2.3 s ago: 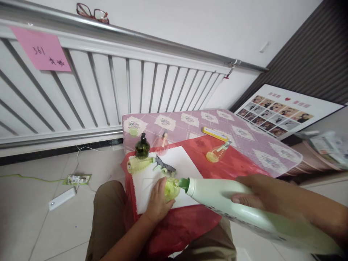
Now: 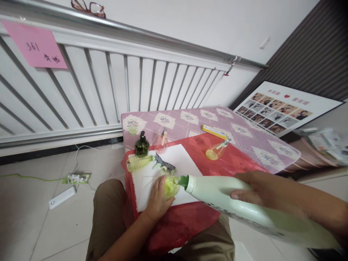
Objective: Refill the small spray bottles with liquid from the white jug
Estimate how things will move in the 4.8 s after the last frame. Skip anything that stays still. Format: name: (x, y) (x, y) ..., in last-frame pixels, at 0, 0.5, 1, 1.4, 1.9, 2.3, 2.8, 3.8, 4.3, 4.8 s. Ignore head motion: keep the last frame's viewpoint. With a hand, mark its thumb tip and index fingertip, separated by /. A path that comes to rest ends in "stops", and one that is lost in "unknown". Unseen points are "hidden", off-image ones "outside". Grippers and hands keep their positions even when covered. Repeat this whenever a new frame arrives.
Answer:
white detergent jug: (245, 204) (246, 205) (241, 191) (202, 149) (193, 149) stops
gray and green spray head: (169, 167) (169, 167) (169, 167) (169, 167) (169, 167) (169, 167) (169, 167) (178, 158) (194, 155) (210, 155)
left hand: (170, 197)/(165, 176) (170, 197)/(164, 176) (170, 197)/(163, 176) (170, 198)/(164, 176) (171, 198)/(162, 176) (161, 182)/(160, 174) (160, 174)/(160, 176) (172, 179)/(171, 180) (174, 181)/(174, 173) (169, 198)/(163, 177)
right hand: (229, 191)/(237, 194) (232, 194)/(238, 197) (239, 180)/(240, 175) (208, 153)/(208, 150) (204, 169)/(210, 164) (206, 189)/(206, 184) (204, 199)/(200, 195) (192, 181)/(188, 174) (197, 173)/(196, 167) (203, 170)/(203, 162)

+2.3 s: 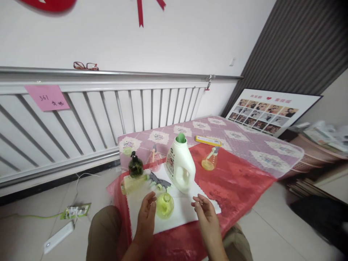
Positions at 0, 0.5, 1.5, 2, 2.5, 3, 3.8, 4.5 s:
gray and green spray head: (164, 184) (164, 184) (167, 173) (179, 168) (193, 166) (193, 167) (176, 183) (174, 186)
left hand: (152, 201)/(152, 192) (154, 193)/(154, 195) (158, 195)/(158, 196) (157, 196)/(158, 188) (163, 219)/(156, 195) stops
right hand: (196, 202)/(198, 197) (194, 214)/(193, 210) (170, 193)/(170, 187) (173, 184)/(174, 178) (181, 180)/(181, 173) (180, 182)/(179, 174) (168, 195)/(165, 185) (166, 198)/(163, 188)

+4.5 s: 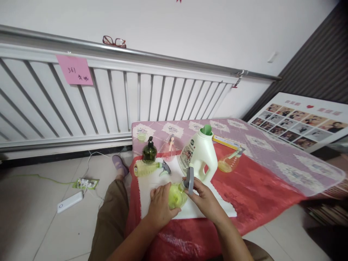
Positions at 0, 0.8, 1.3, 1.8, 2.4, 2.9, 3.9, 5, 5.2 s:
round yellow spray bottle: (176, 196) (177, 195) (176, 196) (175, 196) (175, 196) (173, 197) (184, 196) (185, 202) (183, 201)
gray and green spray head: (190, 180) (188, 178) (187, 182) (187, 182) (186, 183) (183, 183) (178, 183) (183, 186) (184, 185)
right hand: (185, 189)/(181, 178) (186, 188)/(180, 179) (184, 190)/(179, 181) (183, 192)/(179, 183) (182, 191)/(180, 185) (181, 191)/(183, 187) (181, 194)/(184, 186) (187, 194)/(179, 181) (186, 194)/(178, 180)

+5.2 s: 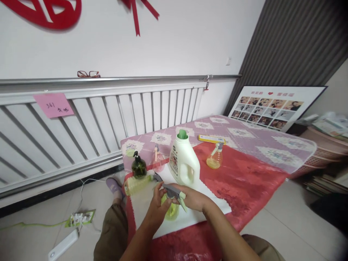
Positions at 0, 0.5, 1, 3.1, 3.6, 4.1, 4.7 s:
round yellow spray bottle: (171, 208) (168, 206) (167, 204) (236, 172) (232, 171) (229, 170) (229, 170)
gray and green spray head: (173, 192) (174, 194) (172, 195) (250, 162) (244, 161) (238, 160) (238, 160)
left hand: (170, 199)/(164, 183) (172, 210)/(163, 185) (171, 213)/(163, 185) unknown
right hand: (172, 200)/(163, 189) (169, 201)/(167, 193) (165, 202)/(166, 188) (232, 169)/(238, 166) unknown

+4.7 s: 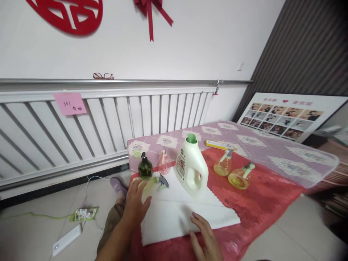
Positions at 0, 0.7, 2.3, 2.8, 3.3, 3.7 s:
ribbed yellow-green spray bottle: (147, 186) (147, 185) (147, 186) (141, 191) (124, 202) (162, 204)
left hand: (146, 195)/(146, 183) (148, 190)/(148, 176) (145, 196)/(147, 178) (137, 202)/(140, 183) (125, 204)/(120, 191) (166, 210)/(157, 192)
right hand: (193, 231)/(189, 219) (182, 230)/(181, 233) (169, 192)/(170, 181) (162, 191)/(160, 179) (158, 185)/(163, 176) (186, 204)/(184, 197)

